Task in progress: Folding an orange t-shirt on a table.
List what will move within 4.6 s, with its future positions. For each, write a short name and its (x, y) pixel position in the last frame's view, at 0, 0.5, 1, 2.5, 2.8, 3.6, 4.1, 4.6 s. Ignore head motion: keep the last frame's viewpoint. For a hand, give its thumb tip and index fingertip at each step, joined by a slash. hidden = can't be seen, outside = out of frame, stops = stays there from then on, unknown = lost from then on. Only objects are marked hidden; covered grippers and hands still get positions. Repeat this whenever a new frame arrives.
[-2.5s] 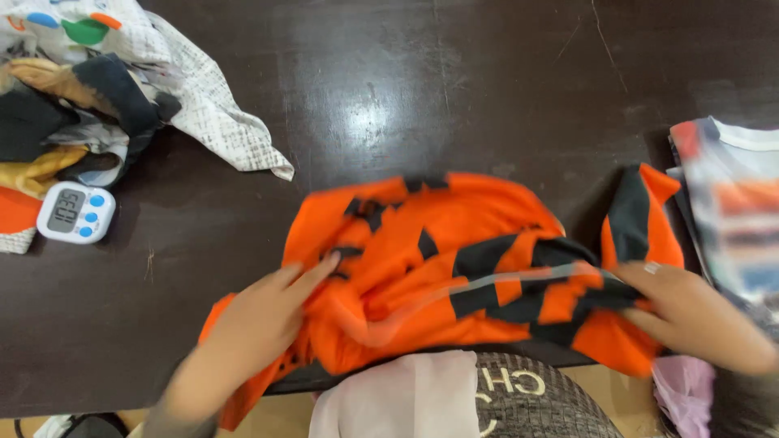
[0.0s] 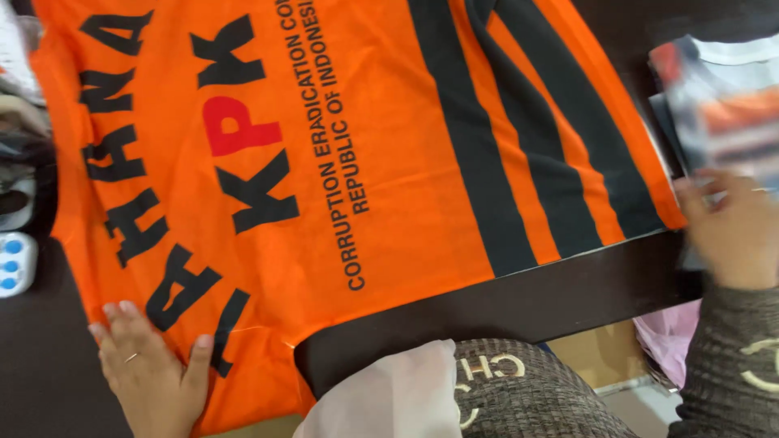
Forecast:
orange t-shirt with black stripes: (359, 128) (383, 146) (397, 172) (387, 105) (377, 113) (387, 128) (405, 102) (390, 96)
left hand: (211, 338)/(127, 306) (235, 376)/(172, 350) (201, 196)/(144, 136) outside (175, 246)/(104, 150) (188, 116)/(151, 40) outside outside

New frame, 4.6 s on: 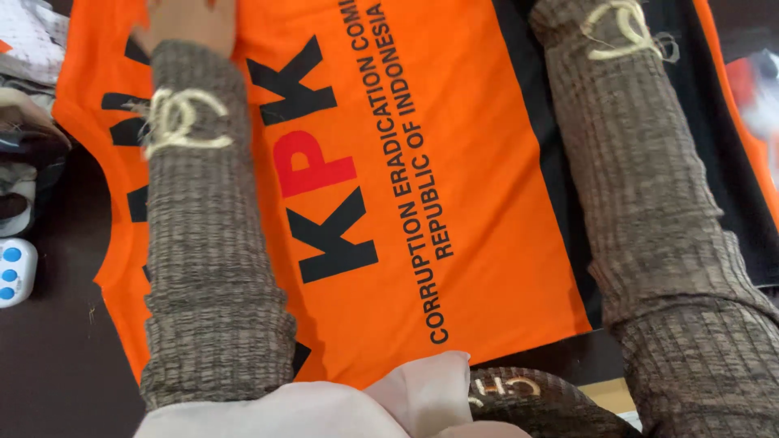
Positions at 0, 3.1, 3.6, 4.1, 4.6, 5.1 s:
orange t-shirt with black stripes: (416, 134) (411, 155) (404, 161) (408, 194) (415, 186) (415, 192)
left hand: outside (230, 404)/(158, 358) (253, 386)/(186, 348) (337, 350)/(276, 276) (421, 327)/(405, 250) (418, 327)/(403, 252)

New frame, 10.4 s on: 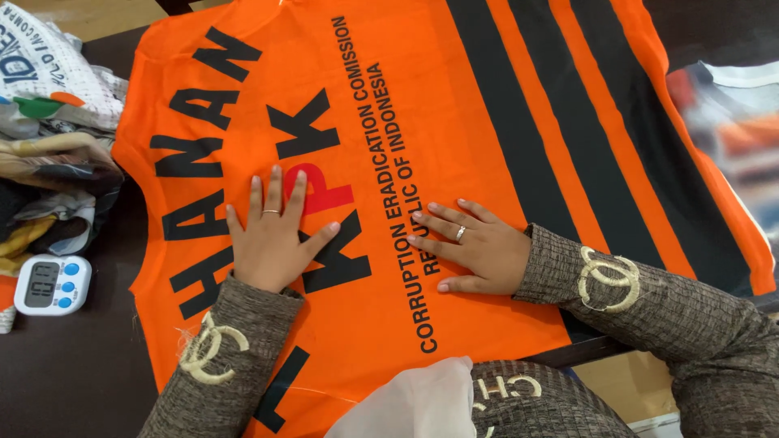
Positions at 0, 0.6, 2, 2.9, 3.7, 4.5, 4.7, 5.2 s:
left hand: (336, 227)/(300, 174) (346, 229)/(322, 177) (317, 213)/(284, 161) (316, 217)/(272, 165) (364, 261)/(340, 196) (408, 324)/(400, 248) (314, 215)/(275, 162) (378, 282)/(370, 214)

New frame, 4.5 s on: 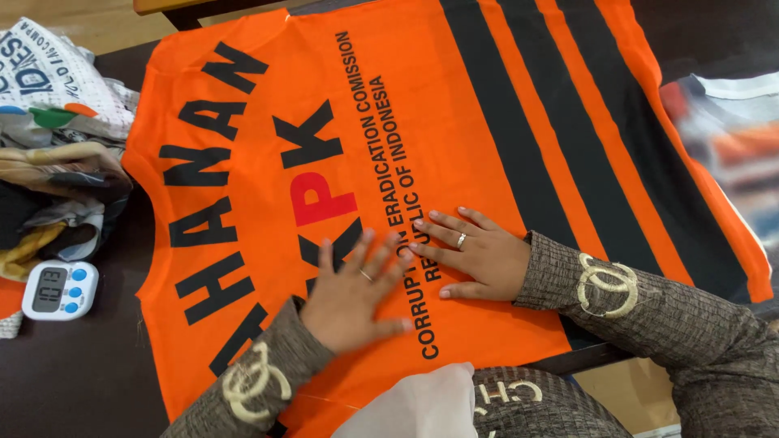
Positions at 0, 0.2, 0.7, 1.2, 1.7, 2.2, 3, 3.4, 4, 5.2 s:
left hand: (410, 329)/(403, 254) (318, 221)/(280, 169) (381, 287)/(373, 220) (402, 323)/(392, 243) (338, 245)/(301, 185) (264, 201)/(208, 166) (308, 226)/(258, 174) (306, 226)/(279, 173) (365, 277)/(356, 211) (320, 235)/(275, 178)

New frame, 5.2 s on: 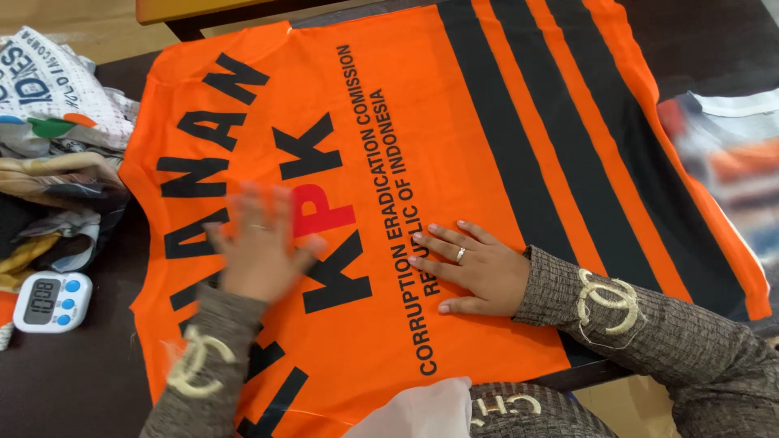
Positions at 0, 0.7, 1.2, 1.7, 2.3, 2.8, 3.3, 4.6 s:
left hand: (321, 243)/(278, 185) (253, 212)/(192, 172) (286, 235)/(251, 180) (250, 214)/(189, 182) (248, 213)/(190, 170) (198, 98)/(129, 60) (173, 59)/(153, 52) (390, 382)/(364, 317)
right hand: (441, 309)/(414, 259) (440, 311)/(412, 262) (439, 316)/(412, 265) (439, 312)/(412, 264) (446, 339)/(410, 291) (253, 419)/(218, 411) (326, 422)/(324, 415) (488, 357)/(464, 306)

